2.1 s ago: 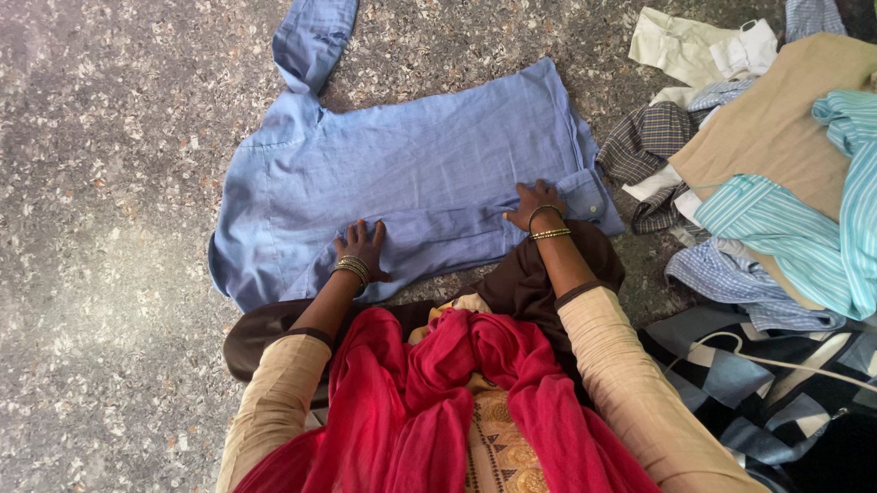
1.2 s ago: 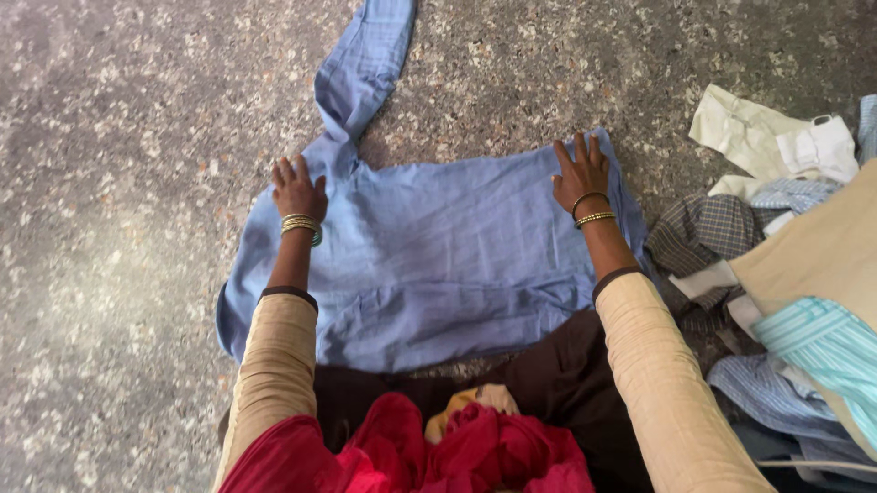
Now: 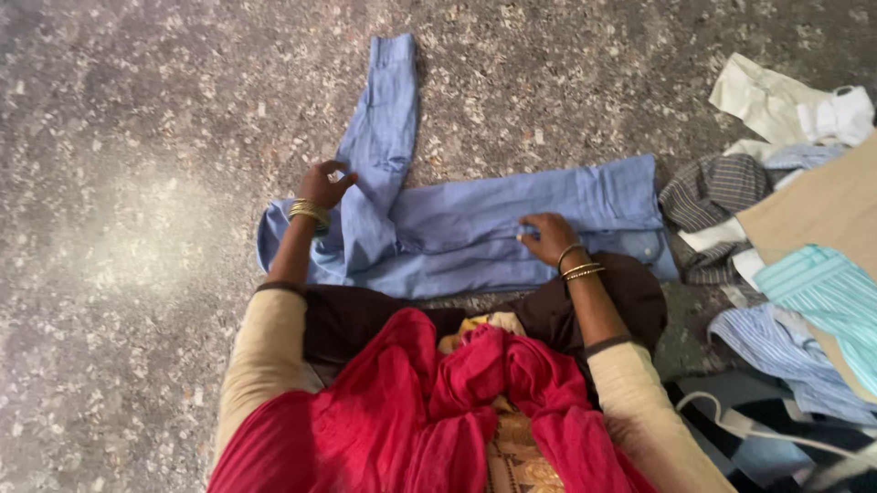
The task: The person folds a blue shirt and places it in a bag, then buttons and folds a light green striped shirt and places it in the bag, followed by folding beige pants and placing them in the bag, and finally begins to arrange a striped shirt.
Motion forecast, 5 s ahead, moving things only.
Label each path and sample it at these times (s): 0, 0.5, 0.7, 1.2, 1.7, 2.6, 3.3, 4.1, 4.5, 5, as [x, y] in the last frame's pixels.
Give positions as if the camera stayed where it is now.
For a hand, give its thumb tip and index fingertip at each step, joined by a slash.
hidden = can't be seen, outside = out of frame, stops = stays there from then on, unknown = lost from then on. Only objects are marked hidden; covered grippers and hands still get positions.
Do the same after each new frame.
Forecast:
periwinkle blue shirt: [459, 236] [457, 229] [462, 236] [437, 232] [458, 235] [471, 224] [460, 243] [461, 220] [471, 201] [473, 217]
left hand: [355, 177]/[344, 167] [375, 133]/[353, 121] [432, 101]/[423, 84] [458, 275]/[453, 234] [370, 210]/[354, 190] [313, 221]/[280, 193] [295, 210]/[290, 208] [359, 209]/[328, 186] [374, 163]/[348, 134] [313, 159]/[303, 169]
right hand: [521, 239]/[523, 222] [515, 232]/[518, 218] [546, 200]/[549, 193] [590, 182]/[628, 179] [565, 260]/[582, 206] [630, 172]/[637, 183] [644, 194]/[641, 189] [629, 207]/[671, 188] [617, 195]/[668, 192] [623, 208]/[656, 216]

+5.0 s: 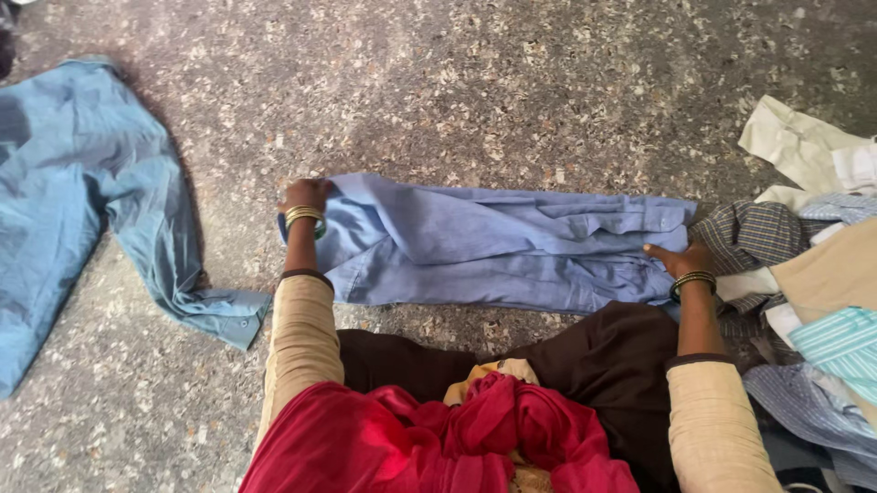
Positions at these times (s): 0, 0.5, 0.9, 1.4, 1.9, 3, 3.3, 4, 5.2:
periwinkle blue shirt: [486, 246] [480, 239] [502, 257] [455, 230] [484, 256] [517, 249] [515, 241] [526, 256] outside
black and grey checkered bag: [822, 468] [822, 468] [822, 468] [822, 468] [822, 468] [822, 468] [822, 468] [822, 468] outside
left hand: [331, 181]/[320, 190] [503, 270]/[473, 229] [473, 217]/[494, 216] [408, 220]/[397, 210] [437, 230]/[449, 244] [504, 243]/[499, 208] [499, 241]/[492, 208] [496, 260]/[454, 241] outside
right hand: [642, 247]/[676, 256] [657, 241]/[677, 255] [572, 186]/[579, 171] [524, 234]/[558, 221] [531, 228]/[547, 210] [502, 247]/[528, 219] [501, 247]/[523, 218] [534, 375]/[538, 353] outside

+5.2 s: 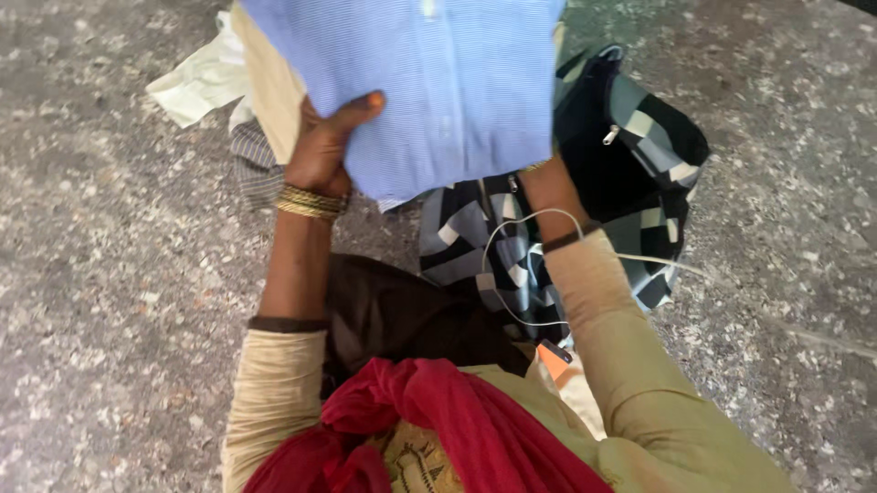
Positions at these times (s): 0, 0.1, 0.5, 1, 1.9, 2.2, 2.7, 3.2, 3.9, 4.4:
periwinkle blue shirt: [432, 75] [494, 69] [593, 175] [595, 131] [575, 143] [562, 152] [550, 170] [579, 161] [588, 168] [588, 168]
black and grey checkered bag: [575, 199] [580, 190] [580, 190] [580, 190] [581, 192] [582, 188] [575, 195] [573, 208] [581, 199] [614, 202]
left hand: [376, 103]/[363, 63] [434, 91]/[430, 61] [565, 164]/[559, 152] [587, 145]/[580, 139] [540, 191]/[520, 179] [541, 221]/[534, 212] [529, 228]/[534, 221] [547, 205]/[538, 206] [528, 201]/[520, 190] [509, 184]/[498, 147]
right hand: [516, 48]/[459, 42] [608, 54]/[531, 36] [668, 178]/[627, 182] [645, 111]/[638, 116] [576, 207]/[582, 223] [537, 157]/[557, 117] [556, 180]/[594, 156] [514, 195]/[530, 159] [606, 200]/[614, 205] [661, 245]/[658, 240]

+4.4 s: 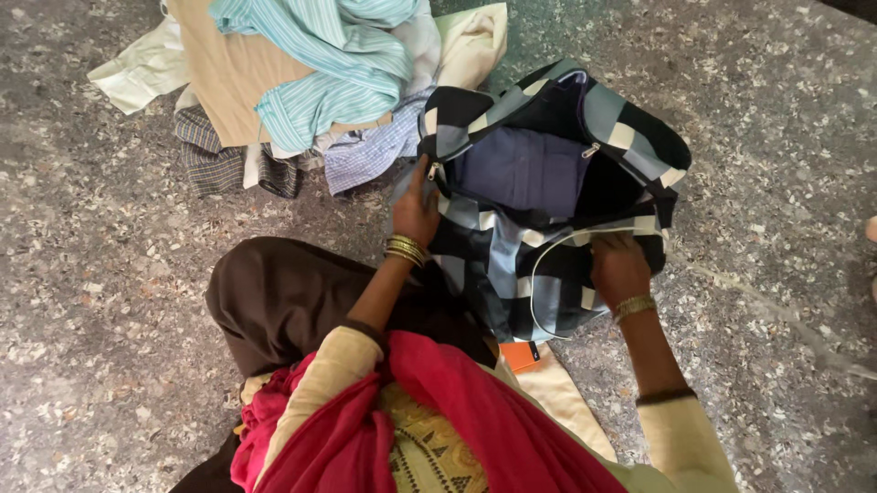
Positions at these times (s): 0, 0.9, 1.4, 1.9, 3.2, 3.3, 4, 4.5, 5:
light green striped shirt: [329, 55] [329, 55] [274, 18] [231, 153] outside [12, 416] [129, 356] [108, 374] [91, 410]
black and grey checkered bag: [545, 205] [376, 298] stops
left hand: [436, 192]/[421, 154] [403, 188]/[411, 195] [263, 204]/[275, 199] [167, 312]/[169, 294] [74, 468]/[80, 482] [97, 453]/outside [181, 426]/[164, 476] outside [138, 461]/[126, 470]
right hand: [593, 248]/[591, 242] [429, 259]/[427, 251] [230, 139]/[242, 142] [218, 303]/[250, 310] outside outside [209, 244]/[219, 237] [206, 366]/[204, 354] [225, 384]/[216, 387]

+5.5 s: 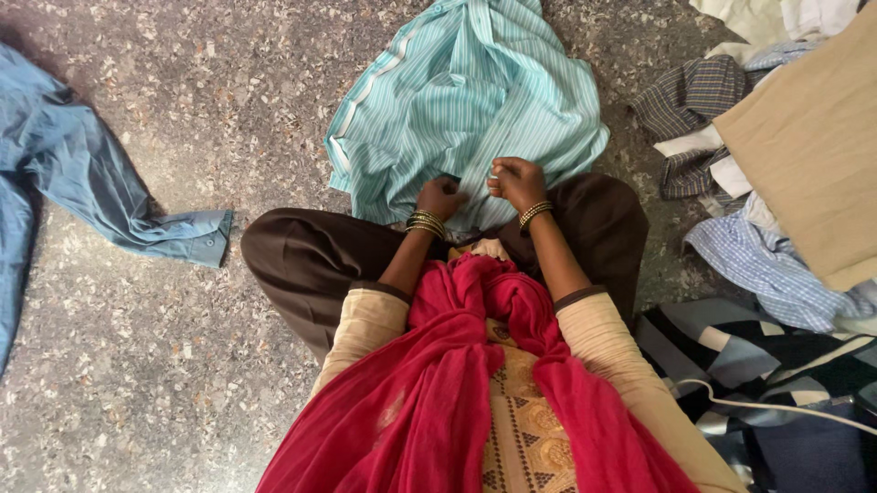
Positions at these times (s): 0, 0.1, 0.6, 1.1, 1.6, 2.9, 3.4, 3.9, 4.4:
light green striped shirt: [469, 116] [464, 111] [474, 100] [494, 107] [497, 98] stops
left hand: [467, 199]/[457, 196] [475, 200]/[469, 193] [352, 153]/[334, 163] [474, 188]/[473, 186] [468, 153]/[459, 148] [475, 166]/[477, 158] [475, 169]/[478, 163] stops

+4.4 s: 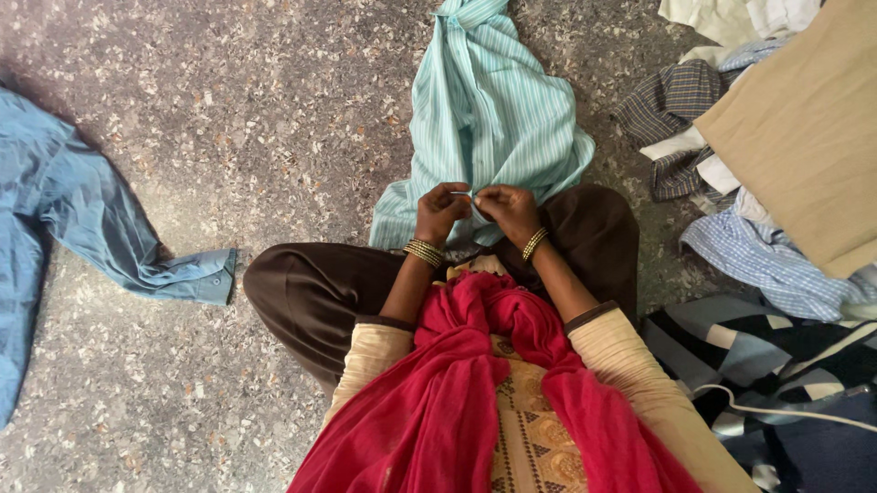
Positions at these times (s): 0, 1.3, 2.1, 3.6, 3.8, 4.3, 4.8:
left hand: [465, 200]/[465, 187] [464, 222]/[463, 218] [455, 182]/[456, 178] [458, 196]/[454, 180] [458, 195]/[456, 186] [475, 219]/[471, 209] [434, 184]/[425, 176]
right hand: [480, 200]/[478, 197] [468, 189]/[482, 171] [475, 182]/[482, 184] [469, 199]/[470, 193] [477, 196]/[473, 197] [475, 173]/[481, 172] [480, 174]/[481, 176]

